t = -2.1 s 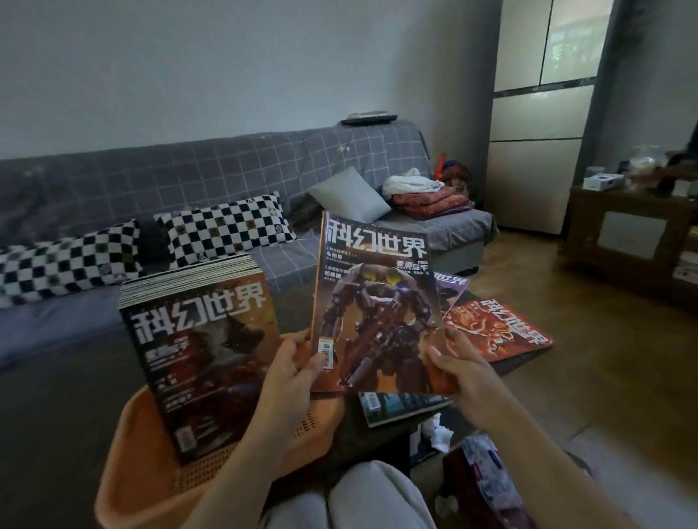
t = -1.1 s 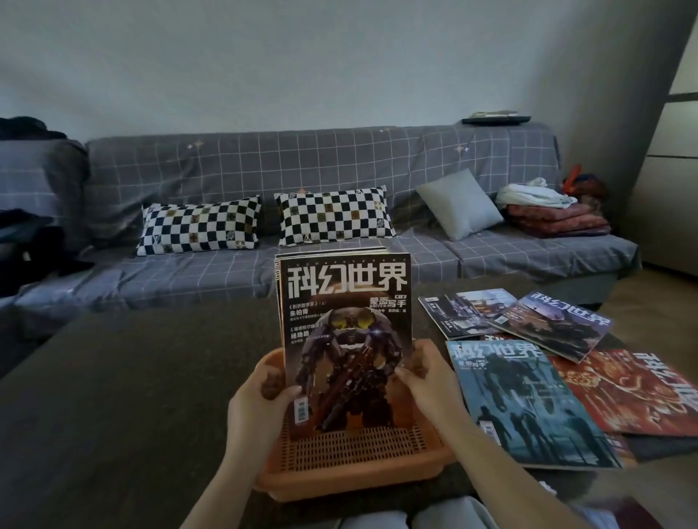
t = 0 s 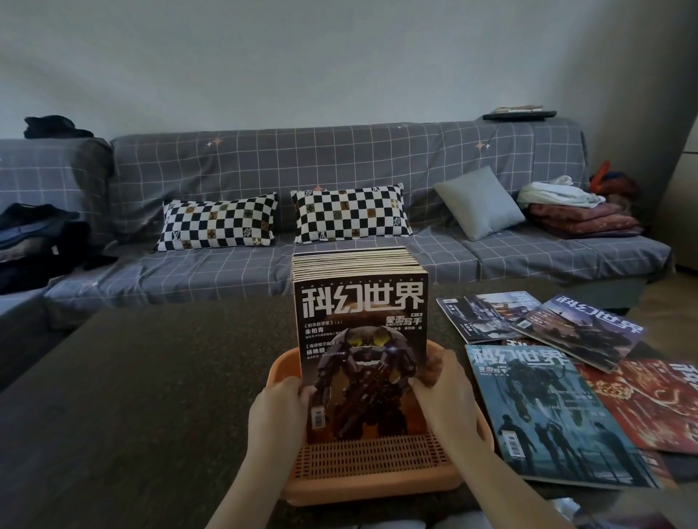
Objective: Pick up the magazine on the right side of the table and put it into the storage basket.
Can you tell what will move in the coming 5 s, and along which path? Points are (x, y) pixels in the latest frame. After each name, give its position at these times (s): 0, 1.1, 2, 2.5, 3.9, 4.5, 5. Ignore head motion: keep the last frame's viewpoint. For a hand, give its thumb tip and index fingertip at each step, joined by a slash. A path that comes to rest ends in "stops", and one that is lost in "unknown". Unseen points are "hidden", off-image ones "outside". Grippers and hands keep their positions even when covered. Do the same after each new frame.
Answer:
teal magazine with mech cover: (549, 407) (549, 407) (552, 409) (576, 433) (374, 343) (368, 363) (365, 363)
left hand: (312, 379)/(311, 393) (410, 387)/(411, 410) (532, 426)/(496, 395) (547, 446)/(512, 421) (315, 374)/(311, 361) (320, 393)/(309, 388) (311, 385)/(305, 376)
right hand: (408, 375)/(425, 350) (438, 390)/(450, 366) (614, 445)/(630, 440) (646, 488)/(654, 486) (420, 367)/(420, 347) (412, 378)/(425, 344) (407, 379)/(421, 338)

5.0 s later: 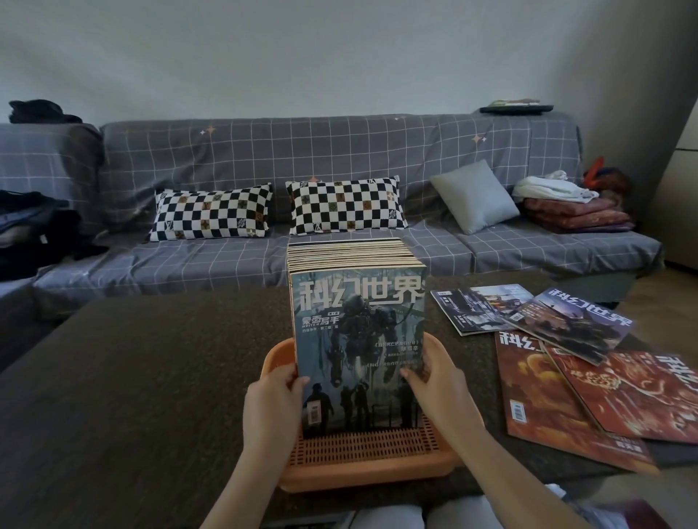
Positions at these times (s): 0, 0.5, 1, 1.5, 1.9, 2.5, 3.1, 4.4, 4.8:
teal magazine with mech cover: (360, 353) (359, 353) (355, 338) (355, 338) (355, 338) (355, 338) (355, 338) hidden hidden
purple magazine with spiked spaceship cover: (569, 323) (569, 323) (569, 323) (569, 323) (569, 323) (571, 326) (578, 340) (369, 343) (361, 356)
left hand: (305, 375)/(300, 366) (310, 370)/(285, 372) (407, 381)/(402, 393) (543, 371)/(540, 366) (554, 335)/(540, 330) (534, 318)/(514, 319) (538, 337)/(533, 327) (325, 376)/(318, 363) (314, 385)/(300, 381)
right hand: (401, 369)/(416, 329) (399, 365)/(415, 330) (435, 386)/(446, 356) (579, 389)/(581, 369) (606, 364)/(611, 354) (600, 351)/(615, 356) (620, 388)/(622, 395) (416, 361)/(426, 353) (408, 372)/(419, 334)

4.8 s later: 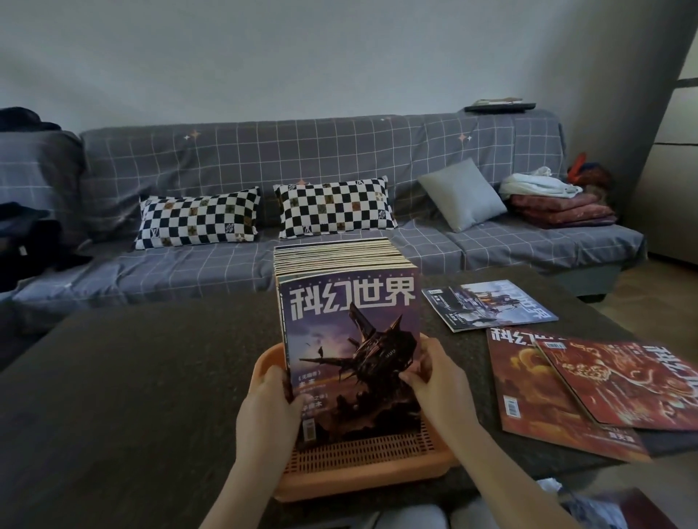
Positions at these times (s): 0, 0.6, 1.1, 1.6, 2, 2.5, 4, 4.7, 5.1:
purple magazine with spiked spaceship cover: (353, 358) (351, 357) (349, 353) (326, 350) (326, 350) (326, 350) (326, 350) hidden hidden
red magazine with ornate gold artwork: (630, 383) (630, 383) (630, 383) (630, 383) (630, 383) (634, 387) (491, 347) (358, 350) (352, 361)
left hand: (305, 390)/(291, 386) (299, 378)/(296, 367) (340, 389)/(331, 384) (484, 374)/(484, 369) (579, 385)/(572, 376) (577, 356)/(553, 336) (428, 363)/(421, 353) (309, 383)/(294, 359) (308, 392)/(289, 383)
right hand: (400, 373)/(410, 334) (393, 371)/(404, 329) (406, 376)/(418, 333) (515, 385)/(518, 359) (622, 406)/(624, 394) (624, 408)/(642, 404) (548, 381)/(553, 355) (401, 364)/(406, 340) (399, 374)/(409, 339)

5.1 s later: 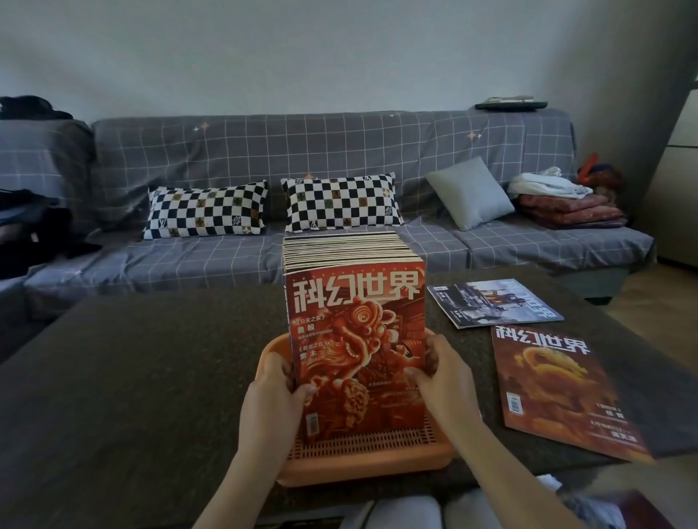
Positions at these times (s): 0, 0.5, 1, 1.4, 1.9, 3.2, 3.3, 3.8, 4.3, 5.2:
orange magazine with golden dragon cover: (560, 387) (560, 387) (560, 387) (560, 387) (560, 387) (601, 433) (604, 425) (518, 345) (388, 324) (357, 355)
left hand: (314, 381)/(296, 371) (314, 368)/(292, 341) (320, 369)/(293, 347) (326, 375)/(311, 364) (491, 376)/(481, 349) (565, 431)/(543, 398) (568, 426)/(548, 392) (466, 366)/(448, 335) (328, 349)/(325, 333) (311, 383)/(295, 378)
right hand: (403, 367)/(415, 332) (396, 363)/(406, 326) (393, 364)/(405, 327) (416, 365)/(429, 331) (538, 382)/(546, 361) (651, 486)/(670, 485) (658, 488)/(662, 477) (591, 404)/(590, 380) (435, 360)/(446, 335) (402, 372)/(421, 342)

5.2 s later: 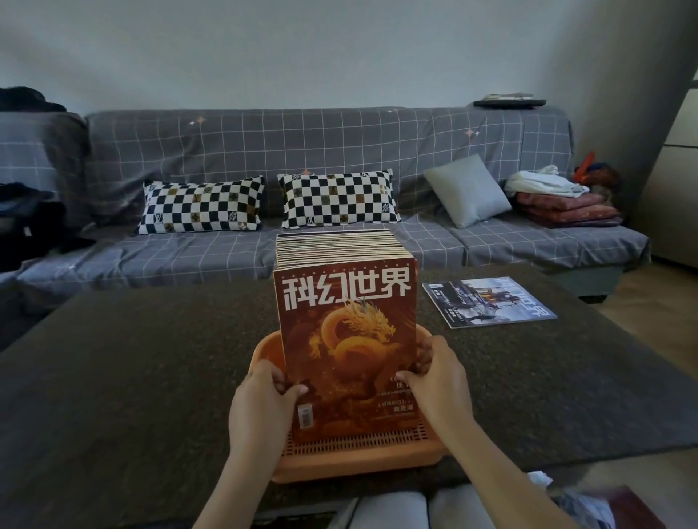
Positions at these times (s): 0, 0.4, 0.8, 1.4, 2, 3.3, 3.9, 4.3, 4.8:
orange magazine with golden dragon cover: (350, 352) (353, 354) (352, 350) (339, 325) (339, 325) (339, 325) (339, 325) hidden hidden
pale blue magazine with futuristic tower cover: (487, 301) (487, 301) (487, 301) (487, 301) (501, 293) (565, 334) (457, 319) (367, 325) (356, 355)
left hand: (304, 380)/(287, 375) (300, 365)/(291, 359) (302, 370)/(270, 349) (488, 341)/(480, 319) (486, 299)/(472, 292) (536, 327)/(517, 313) (408, 322)/(389, 304) (311, 345)/(301, 335) (301, 359)/(288, 342)
right hand: (395, 369)/(414, 339) (392, 366)/(398, 343) (397, 365)/(415, 325) (525, 347)/(525, 327) (510, 316)/(516, 307) (594, 362)/(606, 368) (524, 341)/(522, 344) (425, 341)/(432, 336) (410, 362)/(416, 353)

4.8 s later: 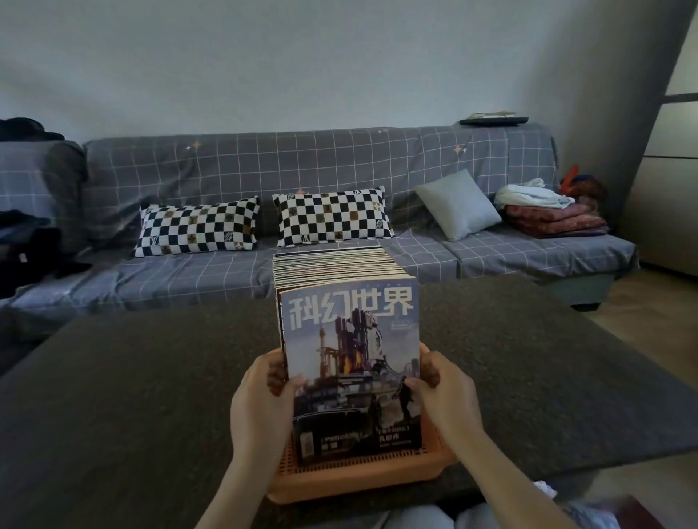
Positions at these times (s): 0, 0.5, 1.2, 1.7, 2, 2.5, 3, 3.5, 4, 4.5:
pale blue magazine with futuristic tower cover: (353, 371) (350, 374) (350, 374) (350, 372) (350, 371) (348, 368) (382, 346) (448, 308) (491, 278) (506, 257)
orange plastic storage basket: (358, 461) (358, 461) (358, 461) (358, 461) (352, 454) (354, 445) (390, 410) (458, 351) (503, 312) (517, 288)
thick stack of magazines: (336, 267) (336, 267) (336, 267) (336, 267) (336, 267) (339, 268) (373, 254) (439, 230) (479, 215) (496, 205)
left hand: (299, 377)/(286, 360) (314, 354)/(278, 327) (319, 359)/(284, 332) (291, 403)/(243, 367) (281, 432)/(264, 414) (276, 460)/(270, 428) (323, 419)/(312, 392) (409, 360)/(388, 345) (465, 318)/(447, 311) (485, 291)/(470, 282)
right hand: (407, 376)/(412, 366) (374, 352)/(386, 328) (371, 353)/(381, 329) (392, 384)/(414, 338) (418, 413)/(445, 390) (426, 430)/(432, 403) (457, 402)/(465, 384) (504, 351)/(520, 343) (537, 317)/(550, 310) (552, 290)/(556, 288)

